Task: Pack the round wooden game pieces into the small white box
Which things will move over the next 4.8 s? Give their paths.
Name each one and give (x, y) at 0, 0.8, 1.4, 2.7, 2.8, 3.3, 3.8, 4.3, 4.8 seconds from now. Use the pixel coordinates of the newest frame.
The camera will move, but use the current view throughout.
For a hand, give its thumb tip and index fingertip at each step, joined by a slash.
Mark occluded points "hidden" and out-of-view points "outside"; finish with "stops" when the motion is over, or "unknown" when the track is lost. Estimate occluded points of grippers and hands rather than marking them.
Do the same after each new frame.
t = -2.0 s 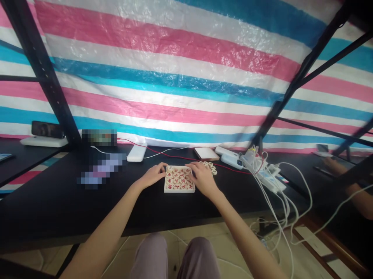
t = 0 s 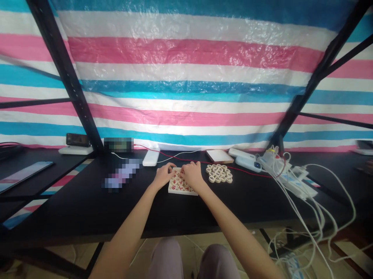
round wooden game piece: hidden (178, 170) (204, 166) hidden hidden hidden hidden hidden hidden
round wooden game piece: hidden hidden hidden (192, 162) (198, 160) (200, 165) hidden hidden hidden
right hand: (180, 173)/(183, 173) (180, 171)/(178, 168) (204, 164)/(206, 165) (193, 163)/(193, 163) (199, 161)/(199, 162) (201, 164)/(202, 167) (192, 169)/(190, 171) (190, 171)/(192, 169) (186, 172)/(190, 171)

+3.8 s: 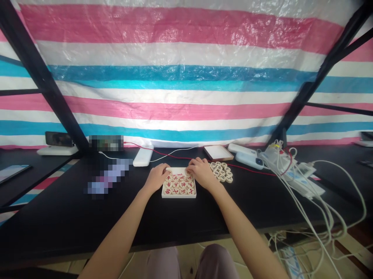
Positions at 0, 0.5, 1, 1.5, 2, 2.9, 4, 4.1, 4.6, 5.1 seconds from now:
small white box: (179, 183) (179, 183) (178, 182) (178, 181) (177, 182) (177, 183) (169, 182) stops
round wooden game piece: hidden hidden (182, 173) (202, 156) hidden hidden hidden hidden hidden hidden
round wooden game piece: hidden hidden hidden hidden hidden (184, 177) (186, 164) (189, 164) (189, 164) hidden
round wooden game piece: hidden hidden hidden hidden hidden hidden hidden hidden (167, 173) (191, 161)
left hand: (168, 171)/(170, 170) (163, 169)/(166, 161) (165, 169)/(165, 163) (165, 168)/(168, 169) (164, 167)/(167, 169) (164, 170)/(166, 170) (157, 168)/(161, 168) stops
right hand: (188, 169)/(186, 171) (186, 172)/(188, 169) (181, 172)/(186, 172) (201, 155)/(204, 157) (192, 162)/(193, 161) (185, 182)/(184, 177) (184, 159)/(184, 159) (180, 158)/(179, 157) (164, 177)/(167, 174) (188, 161)/(191, 161)

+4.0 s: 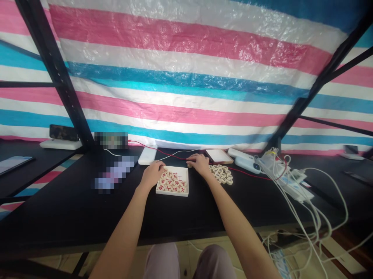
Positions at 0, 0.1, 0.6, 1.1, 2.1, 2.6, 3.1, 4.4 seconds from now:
round wooden game piece: hidden hidden (172, 172) (195, 162) hidden hidden hidden hidden
right hand: (188, 159)/(187, 160) (185, 159)/(184, 158) (170, 175)/(172, 173) (193, 162)/(195, 162) (190, 166)/(189, 166) (180, 180)/(175, 176) (178, 180)/(179, 180) (178, 179)/(180, 180)

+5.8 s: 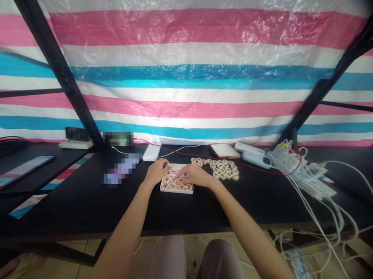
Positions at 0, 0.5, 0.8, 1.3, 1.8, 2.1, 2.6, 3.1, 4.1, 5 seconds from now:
round wooden game piece: hidden (180, 178) (200, 160) hidden hidden hidden hidden hidden hidden hidden
round wooden game piece: hidden hidden hidden hidden hidden hidden (187, 182) (211, 165) stops
right hand: (180, 183)/(177, 180) (179, 179)/(180, 178) (198, 159)/(201, 161) (207, 165)/(209, 166) (201, 162)/(200, 162) (185, 181)/(183, 177) (186, 185)/(188, 181) (211, 164)/(210, 164) (210, 162)/(210, 161) (208, 165)/(208, 161)

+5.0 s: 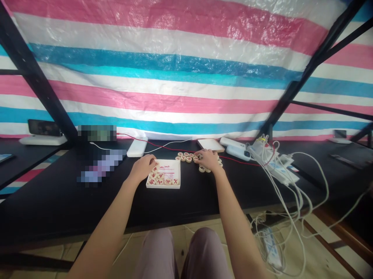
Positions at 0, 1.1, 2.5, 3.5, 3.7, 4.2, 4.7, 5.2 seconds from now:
small white box: (164, 174) (160, 172) (156, 177) (158, 174) (158, 175) stops
round wooden game piece: hidden hidden (151, 163) (179, 158) hidden hidden hidden hidden
round wooden game piece: hidden hidden hidden hidden hidden (163, 170) (186, 162) hidden
right hand: (194, 160)/(194, 155) (179, 161)/(176, 159) (155, 168)/(155, 169) (178, 162)/(174, 158) (160, 175)/(157, 171) (162, 169)/(166, 169) (187, 163)/(186, 164) (155, 174)/(149, 170)

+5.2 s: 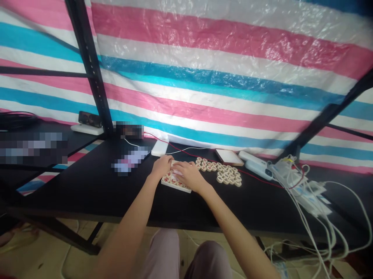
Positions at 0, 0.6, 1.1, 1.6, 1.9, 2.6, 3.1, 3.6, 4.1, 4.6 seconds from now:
round wooden game piece: (173, 168) (190, 165) (210, 171) hidden hidden hidden hidden hidden hidden hidden
round wooden game piece: hidden hidden hidden hidden (184, 181) (218, 171) (219, 174) hidden hidden hidden
round wooden game piece: hidden hidden (189, 185) (189, 185) (189, 185) (189, 185) (189, 185) (188, 187) (188, 191) (202, 174)
right hand: (177, 175)/(172, 169) (190, 166)/(193, 165) (213, 173)/(212, 173) (178, 182)/(175, 179) (183, 180)/(184, 179) (215, 170)/(216, 165) (216, 172)/(214, 172) (188, 185)/(190, 186) (186, 193)/(185, 190) (200, 172)/(201, 170)

